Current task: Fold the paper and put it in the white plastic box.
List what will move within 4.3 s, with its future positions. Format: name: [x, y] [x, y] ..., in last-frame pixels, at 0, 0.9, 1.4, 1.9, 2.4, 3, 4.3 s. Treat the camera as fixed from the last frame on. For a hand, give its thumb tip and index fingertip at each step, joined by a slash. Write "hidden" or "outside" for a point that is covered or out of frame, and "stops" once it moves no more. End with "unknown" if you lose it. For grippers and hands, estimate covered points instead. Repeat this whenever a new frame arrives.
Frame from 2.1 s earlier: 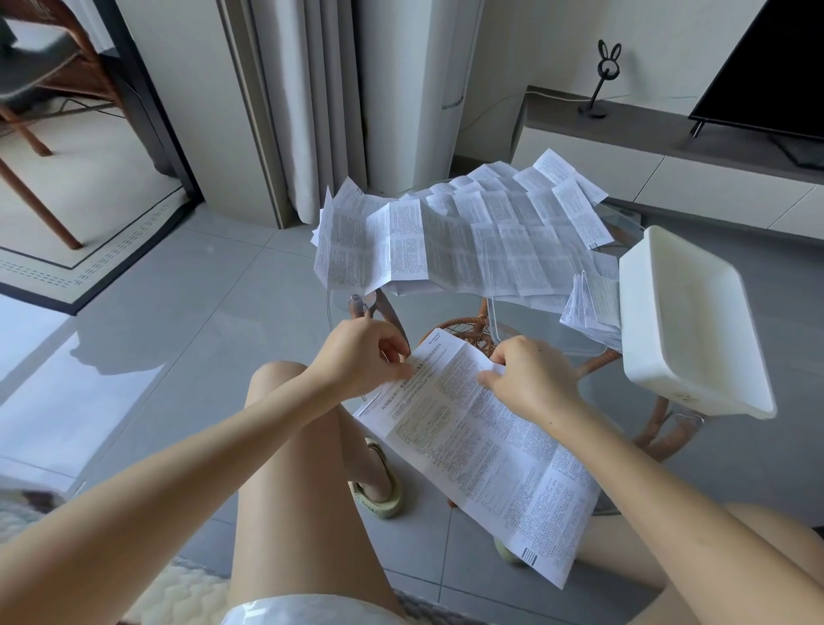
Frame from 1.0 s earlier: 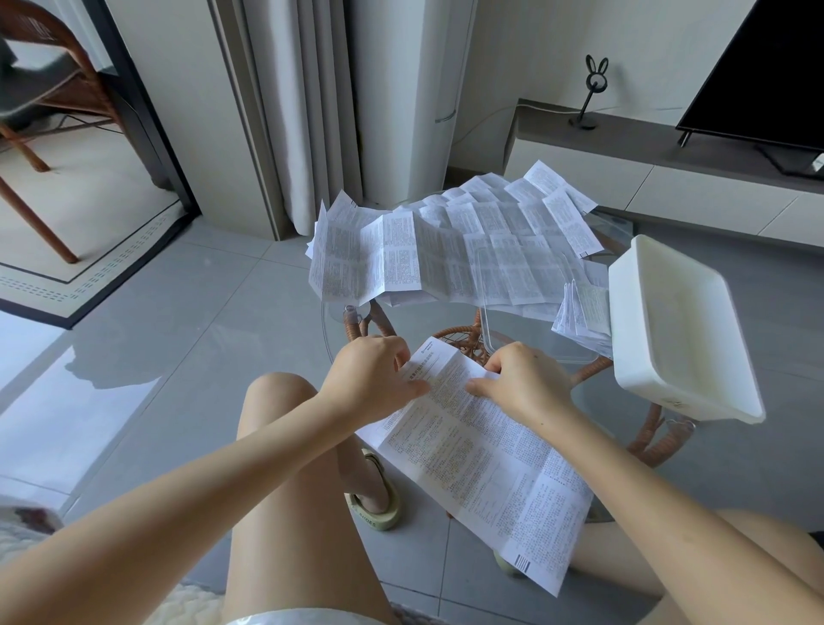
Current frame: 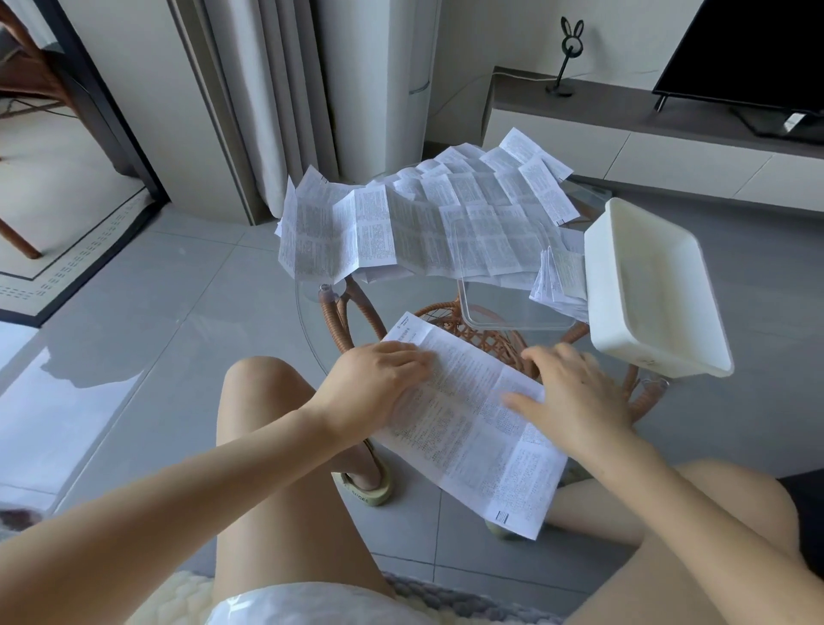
white printed paper leaflet: [461, 420] [475, 389] [473, 389] stops
left hand: [396, 389]/[420, 380] [422, 388]/[465, 336] [447, 398]/[454, 358] [449, 405]/[452, 357] [440, 425]/[466, 381] [401, 435]/[447, 410] [396, 364]/[404, 356]
right hand: [496, 385]/[523, 353] [559, 335]/[552, 298] [446, 389]/[452, 366] [498, 411]/[512, 382] [530, 434]/[541, 396] [591, 455]/[572, 423] [552, 469]/[532, 462]

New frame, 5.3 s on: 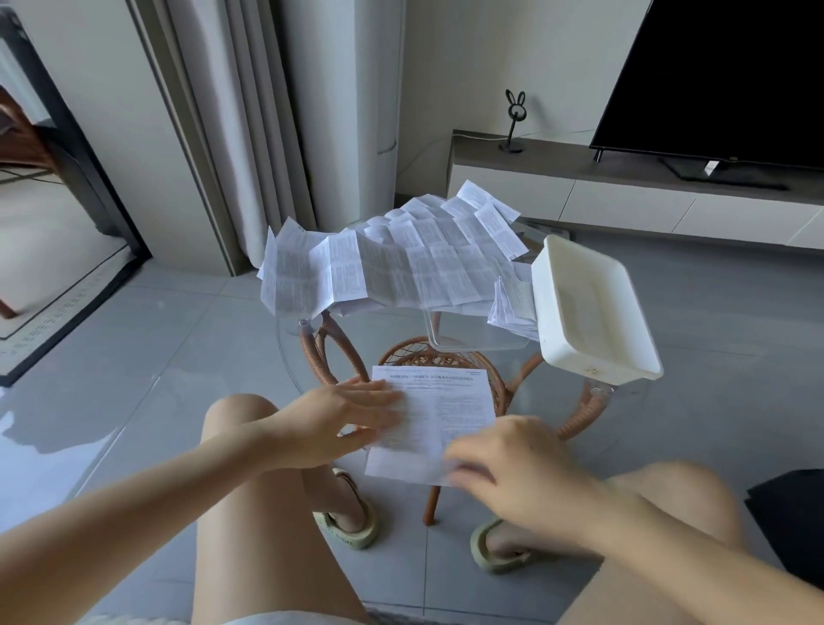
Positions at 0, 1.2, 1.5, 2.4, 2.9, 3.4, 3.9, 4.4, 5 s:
white printed paper leaflet: [431, 420] [435, 411] [442, 433] [430, 408] [432, 410] [434, 410] [434, 409] [434, 409] [425, 396]
left hand: [381, 431]/[398, 420] [406, 435]/[396, 428] [397, 468]/[400, 455] [390, 433]/[388, 414] [387, 440]/[417, 417] [404, 430]/[422, 396] [406, 427]/[421, 392] [408, 425]/[419, 393] [416, 433]/[422, 393]
right hand: [449, 467]/[464, 473] [444, 394]/[458, 400] [483, 470]/[470, 447] [467, 385]/[498, 402] [470, 390]/[496, 404] [467, 387]/[491, 404] [468, 386]/[493, 402] [467, 385]/[493, 403] [427, 431]/[434, 391]

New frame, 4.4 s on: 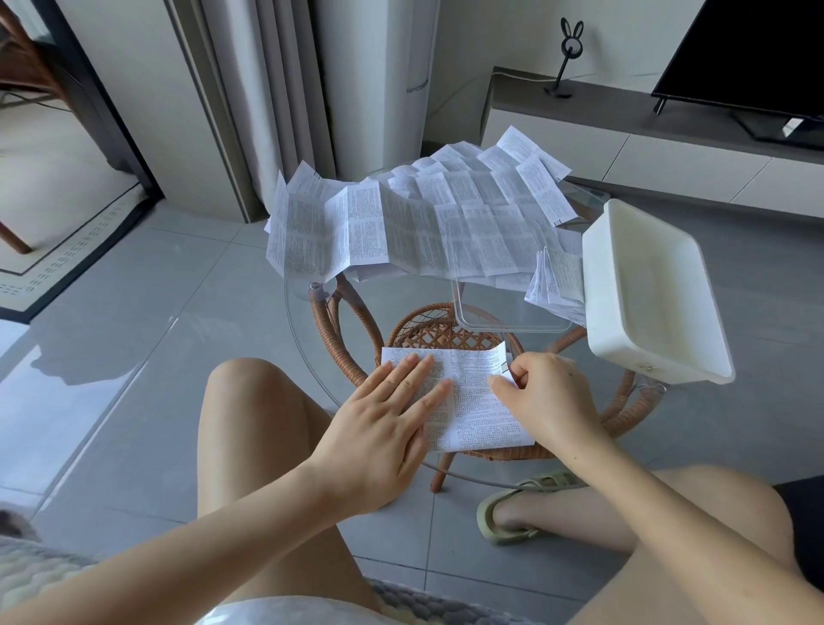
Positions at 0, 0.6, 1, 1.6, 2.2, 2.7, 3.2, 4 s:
white printed paper leaflet: [458, 398] [456, 390] [479, 411] [466, 413] [461, 429] [470, 445] [518, 475] [532, 433]
left hand: [429, 417]/[442, 378] [437, 426]/[446, 379] [438, 423]/[447, 376] [430, 439]/[443, 386] [404, 424]/[401, 416] [397, 415]/[395, 432] [448, 456]/[432, 458] [460, 427]/[449, 428]
right hand: [497, 373]/[527, 398] [449, 423]/[459, 377] [541, 443]/[528, 388] [442, 447]/[460, 391] [437, 462]/[463, 397] [429, 454]/[454, 402] [540, 471]/[494, 454] [541, 437]/[572, 475]

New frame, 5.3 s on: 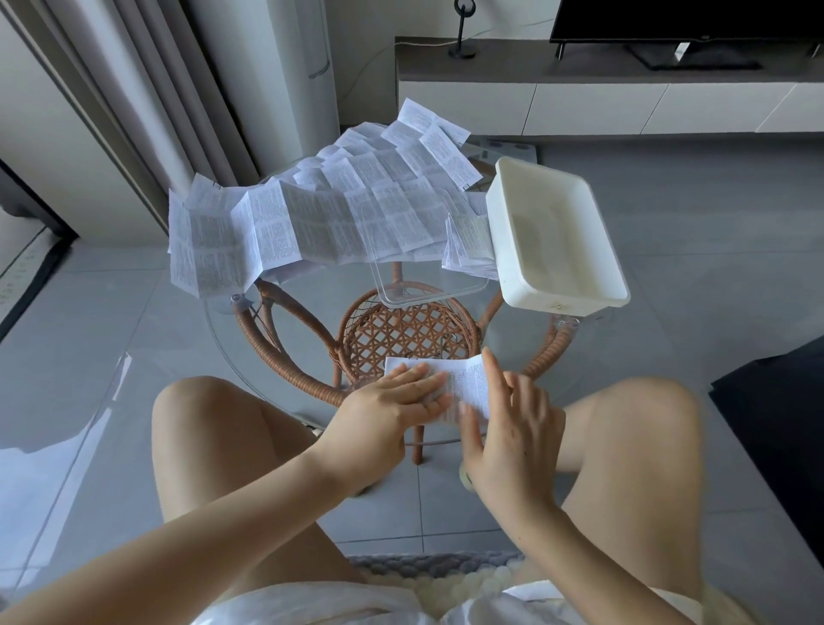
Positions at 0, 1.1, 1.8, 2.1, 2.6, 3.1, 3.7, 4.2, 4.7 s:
white printed paper leaflet: [451, 385] [429, 393] [405, 150] [456, 182] [468, 197] stops
white printed paper leaflet: [314, 225] [314, 225] [314, 225] [314, 225] [314, 225] [309, 220] [218, 77] outside [331, 193]
left hand: [383, 418]/[443, 395] [387, 435]/[410, 426] [355, 156]/[364, 156] [422, 178]/[430, 175] [397, 164]/[401, 176] [199, 209]/[150, 187] outside [191, 89]/[177, 65] [240, 227]/[244, 241]
right hand: [466, 400]/[484, 353] [511, 358]/[515, 322] [525, 278]/[549, 228] [527, 248]/[545, 200] [497, 212]/[506, 182] [327, 271]/[329, 225] [253, 93]/[260, 123] outside [388, 123]/[370, 138]

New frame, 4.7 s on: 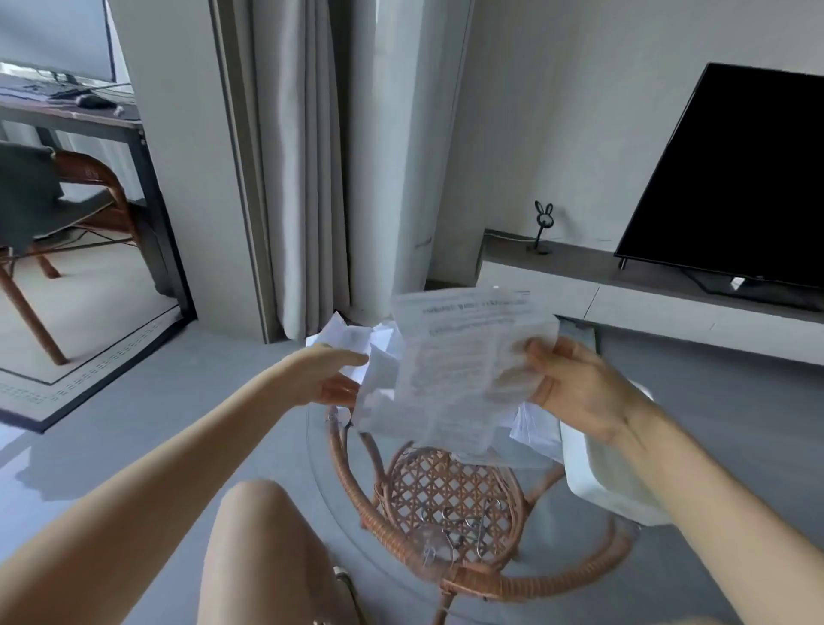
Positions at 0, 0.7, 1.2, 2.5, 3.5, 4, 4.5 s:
white printed paper leaflet: [453, 371] [457, 501] [449, 529] [429, 549] [427, 545] [425, 541] [408, 510]
left hand: [364, 367]/[359, 375] [373, 485]/[377, 468] [354, 449]/[353, 448] [350, 472]/[346, 486] [370, 464]/[370, 463] [366, 469]/[370, 461] [353, 453]/[357, 444]
right hand: [526, 363]/[503, 356] [513, 496]/[486, 443] [479, 487]/[494, 487] [409, 453]/[434, 466] [407, 453]/[431, 459] [404, 453]/[426, 449] [397, 473]/[411, 435]

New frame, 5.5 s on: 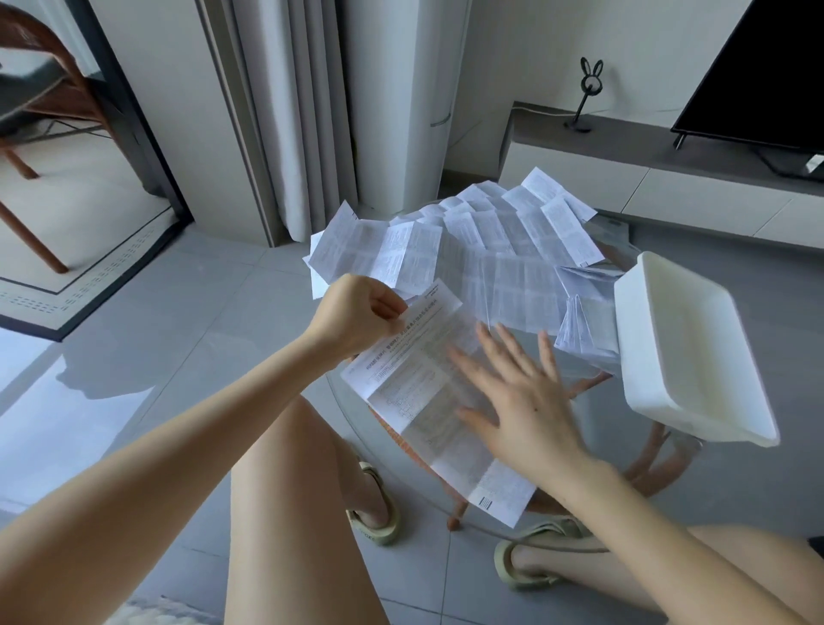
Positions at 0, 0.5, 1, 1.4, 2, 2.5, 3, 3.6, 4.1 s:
white printed paper leaflet: [444, 393] [513, 352] [481, 374] [485, 425] [458, 412] [449, 414] [461, 417] stops
left hand: [398, 326]/[404, 313] [413, 308]/[407, 301] [423, 351]/[417, 358] [406, 355]/[402, 353] [459, 383]/[459, 382] [483, 432]/[458, 379] [487, 479]/[468, 359] stops
right hand: [454, 407]/[452, 347] [489, 282]/[509, 299] [480, 361]/[506, 351] [465, 351]/[509, 347] [459, 352]/[493, 348] [454, 432]/[463, 414] [499, 522]/[492, 494] [551, 515]/[530, 489] [524, 506]/[521, 484]

